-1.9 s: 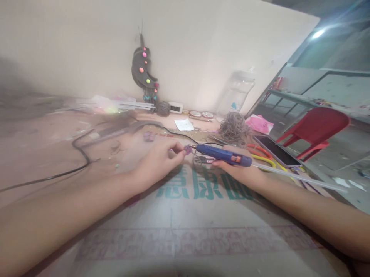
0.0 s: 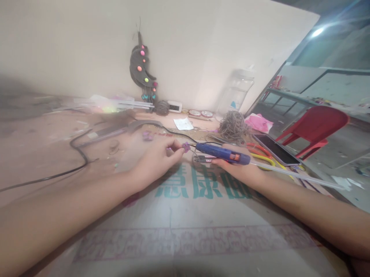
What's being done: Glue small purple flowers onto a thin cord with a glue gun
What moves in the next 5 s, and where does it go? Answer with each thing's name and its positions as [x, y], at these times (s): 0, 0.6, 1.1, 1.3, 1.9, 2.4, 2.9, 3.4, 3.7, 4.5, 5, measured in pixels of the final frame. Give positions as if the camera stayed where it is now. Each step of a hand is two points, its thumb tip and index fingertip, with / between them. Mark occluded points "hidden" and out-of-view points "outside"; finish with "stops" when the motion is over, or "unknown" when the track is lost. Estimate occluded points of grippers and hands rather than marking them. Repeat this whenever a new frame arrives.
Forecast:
blue hot glue gun: [223, 154] [239, 132] [203, 112] [198, 114] stops
thin grey-brown cord: [191, 160] [191, 160] [191, 160] [191, 160] [191, 160] [193, 150] stops
left hand: [184, 150]/[181, 157] [184, 147]/[180, 154] [185, 150]/[181, 157] [184, 150]/[181, 157] [185, 149]/[182, 157] [182, 147]/[181, 153] [183, 149]/[182, 156] [183, 149]/[182, 156] [184, 150]/[183, 157] [185, 151]/[183, 159] [189, 150]/[190, 153]
right hand: [209, 160]/[222, 162] [228, 136]/[223, 148] [203, 119]/[203, 120] [197, 119]/[197, 119] [205, 120]/[210, 121] [190, 154]/[193, 146] [196, 147]/[195, 150] [195, 148]/[195, 151] [196, 148]/[196, 154] [196, 146]/[195, 151] [194, 147]/[195, 155]

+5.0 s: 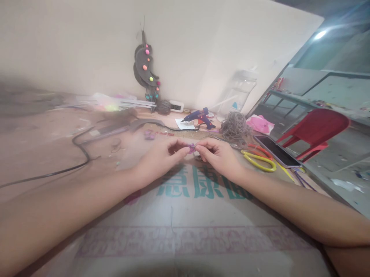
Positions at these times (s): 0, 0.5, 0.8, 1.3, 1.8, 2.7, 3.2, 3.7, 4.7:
left hand: [191, 150]/[191, 152] [188, 148]/[187, 157] [188, 148]/[186, 157] [188, 149]/[186, 158] [190, 151]/[192, 155] [188, 152]/[191, 160] [190, 151]/[186, 163] [188, 152]/[190, 161] [189, 149]/[189, 161]
right hand: [195, 147]/[196, 155] [196, 149]/[194, 154] [197, 148]/[195, 145] [196, 150]/[198, 159] [195, 148]/[198, 159] [193, 151]/[192, 155] [197, 149]/[194, 149] [196, 149]/[192, 152] [195, 150]/[193, 145]

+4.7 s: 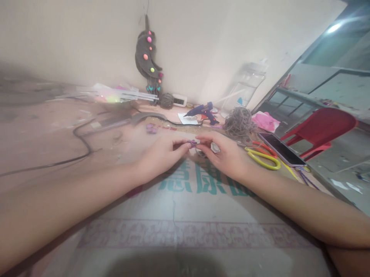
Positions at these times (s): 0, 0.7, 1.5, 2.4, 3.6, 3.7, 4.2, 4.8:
thin grey-brown cord: [197, 150] [197, 149] [197, 151] hidden [198, 143] [198, 143] [197, 144] [198, 150]
right hand: [199, 145]/[196, 141] [199, 146]/[197, 142] [197, 142]/[197, 148] [194, 145]/[193, 151] [198, 143]/[199, 139] [198, 143]/[200, 140] [198, 147]/[203, 140] [237, 107]/[247, 113]

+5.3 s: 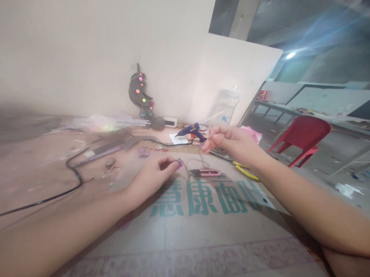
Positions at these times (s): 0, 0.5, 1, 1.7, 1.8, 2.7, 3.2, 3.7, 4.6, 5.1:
small purple flower: [179, 163] [180, 164] [180, 164] [184, 168] [185, 168] [185, 170] [184, 170] [183, 165] [185, 168] [184, 170]
left hand: [180, 164]/[176, 173] [181, 163]/[177, 173] [180, 164]/[177, 175] [183, 167]/[182, 176] [183, 167]/[183, 176] [185, 169]/[186, 178] [183, 167]/[182, 178] [181, 163]/[181, 175] [184, 167]/[184, 171] [184, 168]/[185, 173]
right hand: [208, 134]/[212, 139] [206, 145]/[204, 143] [283, 195]/[261, 184] [186, 168]/[186, 161] [186, 167]/[185, 160] [184, 165]/[188, 168] [187, 163]/[185, 166] [183, 171]/[181, 164] [185, 167]/[188, 167] [183, 168]/[188, 169]

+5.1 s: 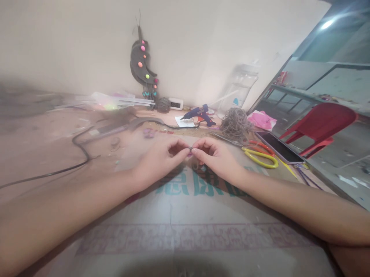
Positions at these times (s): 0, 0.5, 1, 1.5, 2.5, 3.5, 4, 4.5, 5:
thin grey-brown cord: [191, 148] [195, 160] [193, 148] [194, 147] [196, 149] [194, 154] stops
right hand: [190, 150]/[195, 152] [192, 148]/[195, 155] [191, 149]/[196, 151] [194, 142]/[194, 149] [201, 138]/[202, 149] [193, 149]/[195, 154] [207, 130]/[209, 136] [208, 122]/[209, 113] [200, 118]/[199, 113]

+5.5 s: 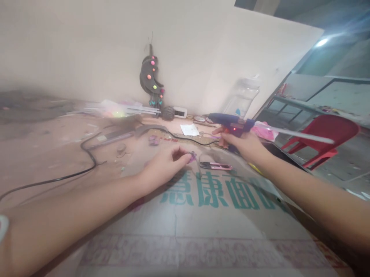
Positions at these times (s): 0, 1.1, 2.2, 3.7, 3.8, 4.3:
blue hot glue gun: [232, 123] [228, 161] [229, 163] [249, 126] [228, 118] [204, 122]
right hand: [220, 135]/[216, 136] [215, 168]/[219, 165] [216, 167]/[223, 168] [229, 127]/[222, 138] [215, 125]/[215, 128] [202, 128]/[205, 128]

